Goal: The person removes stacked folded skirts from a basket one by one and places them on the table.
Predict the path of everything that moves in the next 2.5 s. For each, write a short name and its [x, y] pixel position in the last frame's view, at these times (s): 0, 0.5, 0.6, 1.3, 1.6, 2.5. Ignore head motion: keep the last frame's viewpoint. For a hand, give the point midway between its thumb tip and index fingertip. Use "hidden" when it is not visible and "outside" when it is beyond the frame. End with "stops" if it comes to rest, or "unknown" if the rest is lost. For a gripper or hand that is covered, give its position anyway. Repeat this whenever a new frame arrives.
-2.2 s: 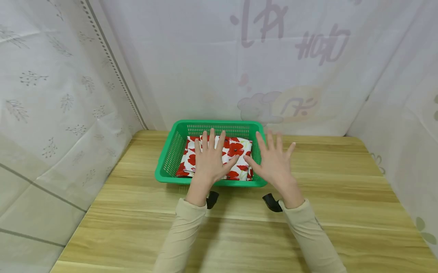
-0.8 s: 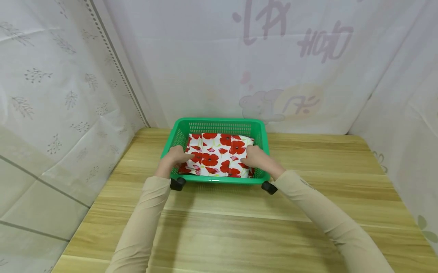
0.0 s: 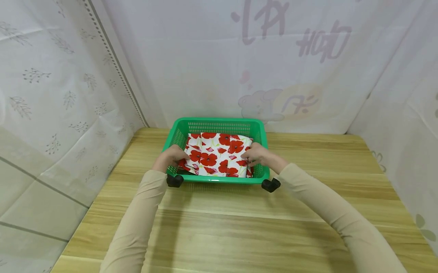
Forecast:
white skirt with red flowers: [217, 155] [217, 155] [217, 155] [216, 155] [216, 154] [225, 145]
left hand: [183, 160] [182, 160] [182, 160] [182, 159] [184, 155] [191, 143]
right hand: [239, 153] [238, 153] [239, 152] [236, 153] [235, 150] [247, 136]

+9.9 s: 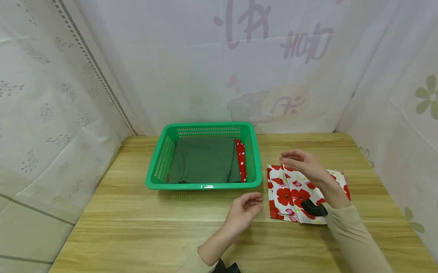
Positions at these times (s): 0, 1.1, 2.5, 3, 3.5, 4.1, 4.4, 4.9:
left hand: [258, 201] [215, 177] [171, 159] [168, 162] [170, 164] [175, 166] [177, 164] [176, 161]
right hand: [278, 159] [245, 157] [225, 157] [225, 160] [226, 159] [223, 163] stops

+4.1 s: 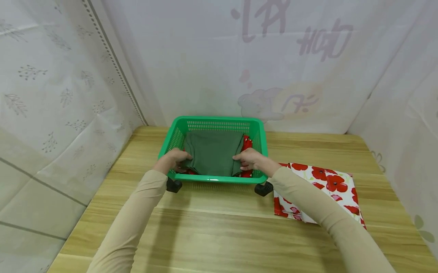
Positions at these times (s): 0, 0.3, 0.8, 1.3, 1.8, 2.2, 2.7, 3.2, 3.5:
dark green folded skirt: [214, 153] [213, 153] [213, 153] [212, 152] [213, 144] [217, 139] [228, 141] [241, 144] hidden
left hand: [184, 158] [186, 156] [185, 154] [183, 151] [181, 141] [187, 138] [194, 142] [208, 145] unknown
right hand: [230, 158] [232, 158] [231, 157] [227, 151] [230, 141] [234, 140] [247, 141] [261, 145] unknown

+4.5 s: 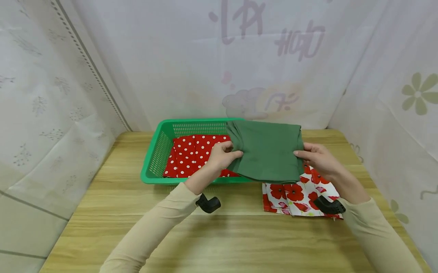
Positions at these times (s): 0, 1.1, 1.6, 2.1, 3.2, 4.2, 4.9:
dark green folded skirt: [266, 151] [299, 165] [304, 176] [303, 184] stops
left hand: [236, 152] [269, 169] [276, 180] [276, 189] [270, 186] [264, 188] [271, 190]

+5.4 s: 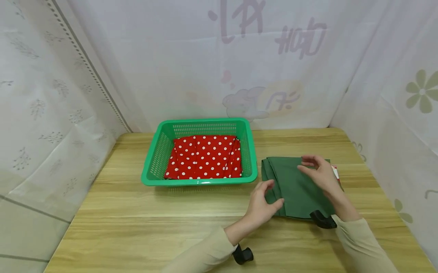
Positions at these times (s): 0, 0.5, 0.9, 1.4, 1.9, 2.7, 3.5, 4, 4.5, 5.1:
left hand: [274, 191] [273, 188] [261, 177] [237, 163] [214, 158] [181, 153] [164, 160] [169, 163] stops
right hand: [297, 162] [279, 155] [267, 153] [251, 150] [239, 150] [227, 151] [226, 153] [224, 156] [225, 157] [221, 159]

